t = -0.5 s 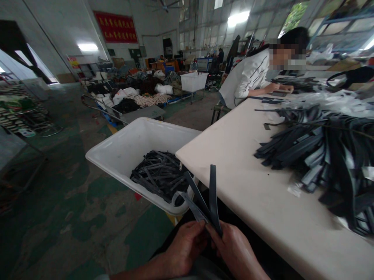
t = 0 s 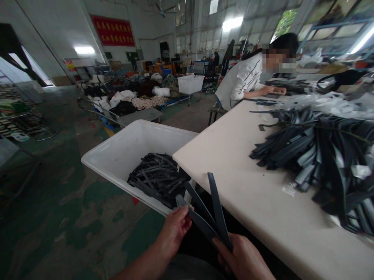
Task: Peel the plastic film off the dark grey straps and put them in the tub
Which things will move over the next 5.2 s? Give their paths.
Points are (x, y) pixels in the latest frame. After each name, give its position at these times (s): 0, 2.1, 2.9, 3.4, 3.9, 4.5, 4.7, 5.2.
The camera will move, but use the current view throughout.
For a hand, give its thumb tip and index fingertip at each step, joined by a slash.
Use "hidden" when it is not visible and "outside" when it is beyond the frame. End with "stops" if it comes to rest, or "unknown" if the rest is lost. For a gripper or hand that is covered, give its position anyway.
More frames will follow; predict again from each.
bunch of dark grey straps: (217, 218) (260, 227) (292, 209) (308, 215) (230, 180) (247, 216) (263, 222) (331, 259)
single dark grey strap: (202, 224) (171, 212) (248, 234) (188, 259) (162, 173) hidden hidden hidden
left hand: (191, 209)/(192, 212) (174, 181)/(175, 176) (249, 240)/(246, 254) (180, 204)/(183, 208) (115, 153)/(116, 154) (195, 193)/(200, 192) (218, 202)/(228, 207) (294, 223)/(284, 220)
right hand: (211, 234)/(216, 253) (249, 251)/(235, 248) (263, 220)/(247, 219) (272, 229)/(266, 222) (222, 193)/(220, 186) (244, 230)/(229, 236) (249, 233)/(238, 242) unknown

